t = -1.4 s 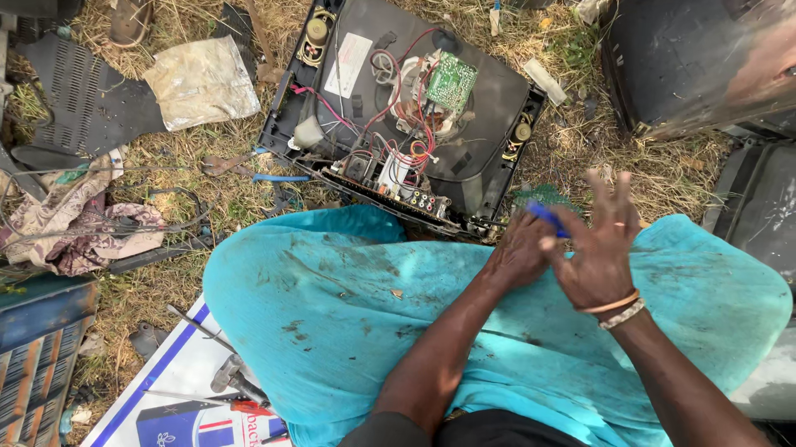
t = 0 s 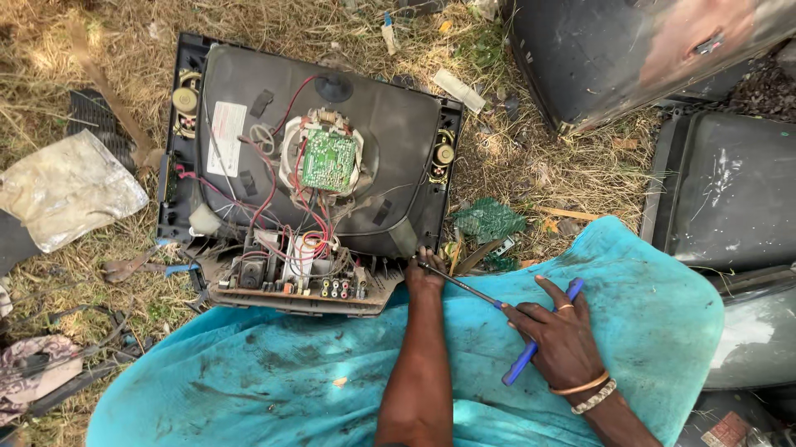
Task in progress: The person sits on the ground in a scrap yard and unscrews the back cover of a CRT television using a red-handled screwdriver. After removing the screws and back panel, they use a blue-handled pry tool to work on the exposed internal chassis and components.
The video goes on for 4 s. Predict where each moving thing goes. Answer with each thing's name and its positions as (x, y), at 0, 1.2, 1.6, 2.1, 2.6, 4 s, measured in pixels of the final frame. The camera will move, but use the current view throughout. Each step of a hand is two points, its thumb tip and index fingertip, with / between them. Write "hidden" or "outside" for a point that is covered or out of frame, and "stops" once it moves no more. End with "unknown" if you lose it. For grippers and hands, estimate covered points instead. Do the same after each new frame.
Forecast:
blue T-handle socket wrench: (504, 307) (452, 202) (169, 219) (155, 221) (164, 192) (145, 207)
left hand: (403, 245)/(414, 236) (409, 258)/(411, 259) outside/(12, 233) outside/(15, 221) outside (119, 215)/(132, 185)
right hand: (515, 331)/(501, 307) (497, 219)/(486, 216) (173, 213)/(210, 209) (154, 212)/(188, 207) (155, 171)/(198, 173) (18, 280)/outside

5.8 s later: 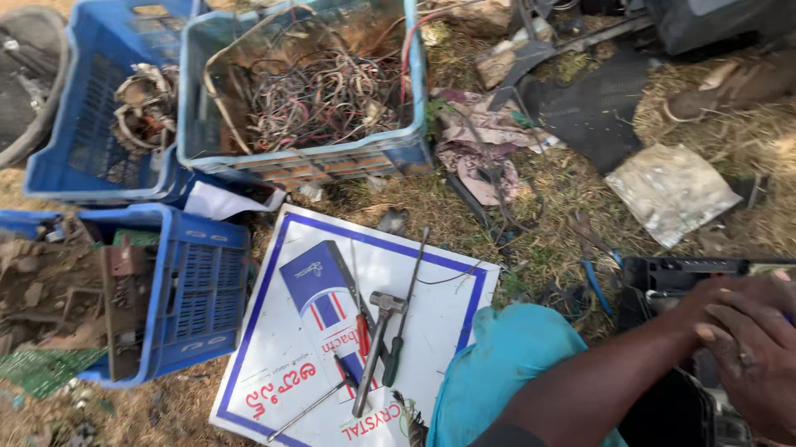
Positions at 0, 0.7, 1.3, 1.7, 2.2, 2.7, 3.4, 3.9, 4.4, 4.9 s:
blue T-handle socket wrench: hidden (790, 357) (777, 320) (772, 365) (779, 315) (763, 317) (769, 315) (771, 329) outside outside
left hand: outside (772, 355)/(791, 340) (760, 344)/(782, 329) (748, 345)/(774, 340) (759, 335)/(765, 325) (749, 337)/(754, 329) (739, 330)/(754, 322) (748, 344)/(753, 328) (679, 283)/(673, 279) (650, 296)/(638, 288)
right hand: (732, 344)/(737, 341) outside (764, 355)/outside (744, 372)/(743, 359) (739, 365)/(767, 364) outside (762, 344)/(781, 355) (743, 361)/outside outside outside

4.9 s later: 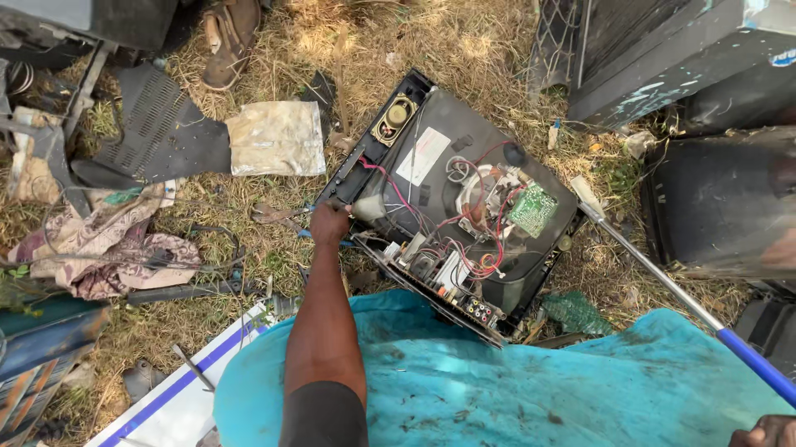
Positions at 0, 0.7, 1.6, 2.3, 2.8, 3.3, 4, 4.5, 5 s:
blue T-handle socket wrench: (724, 335) (711, 243) (666, 205) (646, 186) (627, 185) (664, 181) (653, 175) (632, 186) (659, 170)
opened CRT television: (454, 205) (454, 205) (452, 222) (457, 219) (466, 216) (462, 210) stops
left hand: (354, 201)/(346, 201) (384, 175)/(379, 195) (392, 227)/(374, 249) (399, 234)/(384, 252) (417, 238)/(404, 252) (425, 237)/(413, 251) (424, 240)/(415, 247) (425, 242)/(415, 251) (425, 241)/(415, 254)
right hand: (763, 383)/(785, 374) (729, 249)/(727, 241) (674, 202)/(665, 203) (654, 182)/(665, 176) (657, 174)/(659, 169) (678, 172)/(711, 148) (669, 172)/(679, 161) (694, 146)/(682, 142) (701, 158)/(721, 125)

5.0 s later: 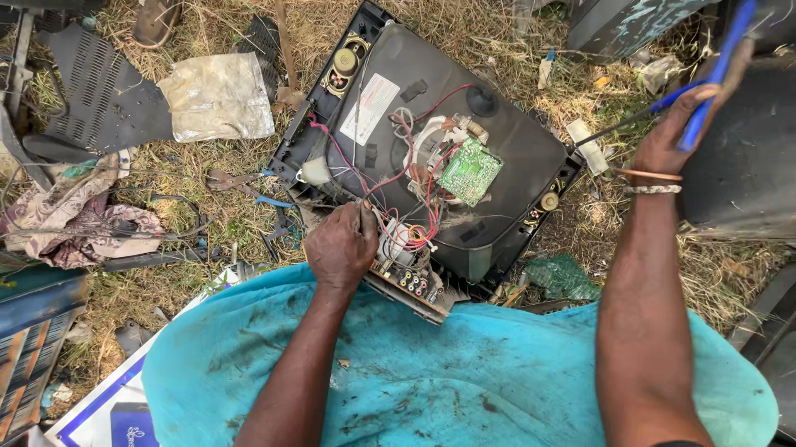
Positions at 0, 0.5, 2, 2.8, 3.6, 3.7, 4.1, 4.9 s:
blue T-handle socket wrench: (657, 107) (654, 111) (642, 129) (665, 122) (683, 114) (676, 126) (677, 116) (682, 110)
right hand: (709, 88)/(749, 39) (670, 99)/(686, 68) (667, 96)/(671, 74) (676, 101)/(709, 94) (666, 110)/(704, 94) (662, 108)/(702, 95) (659, 108)/(692, 93) (659, 101)/(691, 94)

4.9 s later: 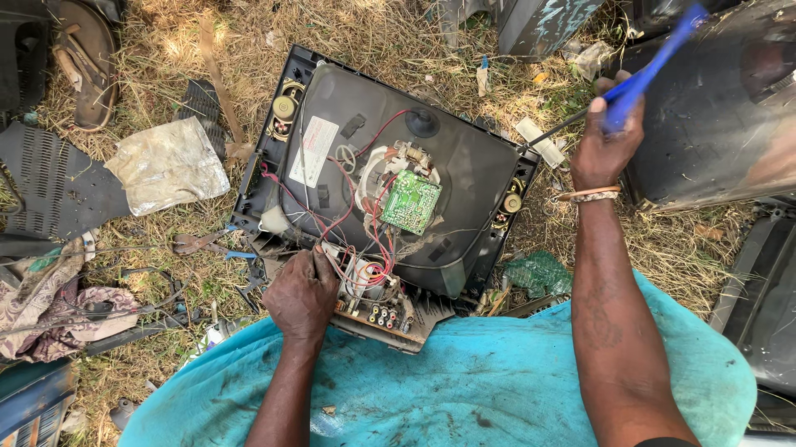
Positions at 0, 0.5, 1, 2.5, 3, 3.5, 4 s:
blue T-handle socket wrench: (607, 98) (596, 90) (606, 87) (412, 253) (407, 322) (176, 346) (74, 369)
opened CRT television: (388, 196) (388, 195) (383, 193) (349, 213) (324, 246) (324, 246) (365, 192)
left hand: (319, 248)/(314, 270) (320, 248)/(314, 268) (322, 249)/(316, 268) (328, 231)/(354, 255) (429, 357)/(407, 347) (227, 333)/(251, 347) (140, 332)/(173, 352)
right hand: (583, 93)/(613, 81) (580, 90)/(610, 72) (588, 78)/(587, 82) (419, 273)/(386, 249) (381, 327)/(378, 299) (234, 340)/(228, 285) (301, 264)/(302, 256)

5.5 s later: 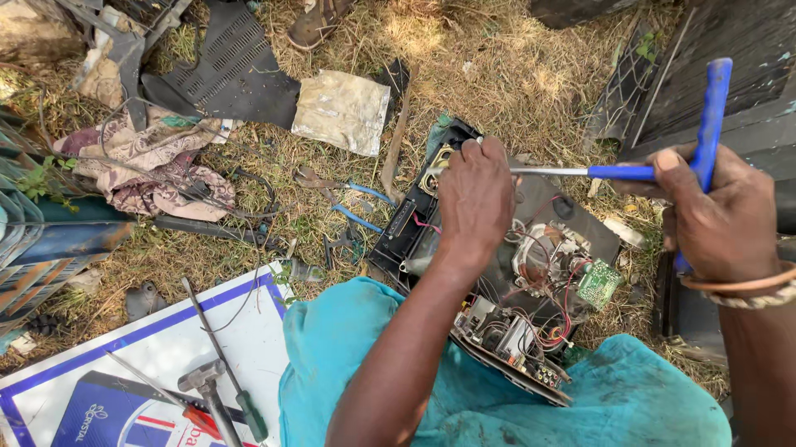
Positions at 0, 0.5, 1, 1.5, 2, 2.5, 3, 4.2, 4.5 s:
blue T-handle socket wrench: (595, 171) (556, 131) (567, 114) (550, 121) (569, 89) (570, 106) (556, 79) (555, 84) (574, 89)
left hand: (516, 172)/(495, 160) (389, 113)/(371, 154) (418, 113)/(396, 155) (452, 115)/(425, 158) (422, 117)/(393, 166) (420, 115)/(393, 162) (413, 115)/(388, 161) (423, 106)/(399, 153) (424, 106)/(401, 153)
right hand: (658, 156)/(653, 168) (577, 117)/(586, 126) (593, 95)/(600, 95) (566, 100)/(586, 89) (563, 66)/(594, 49) (641, 59)/(618, 58) (552, 43)/(586, 1) (579, 44)/(590, 34) (608, 36)/(612, 44)

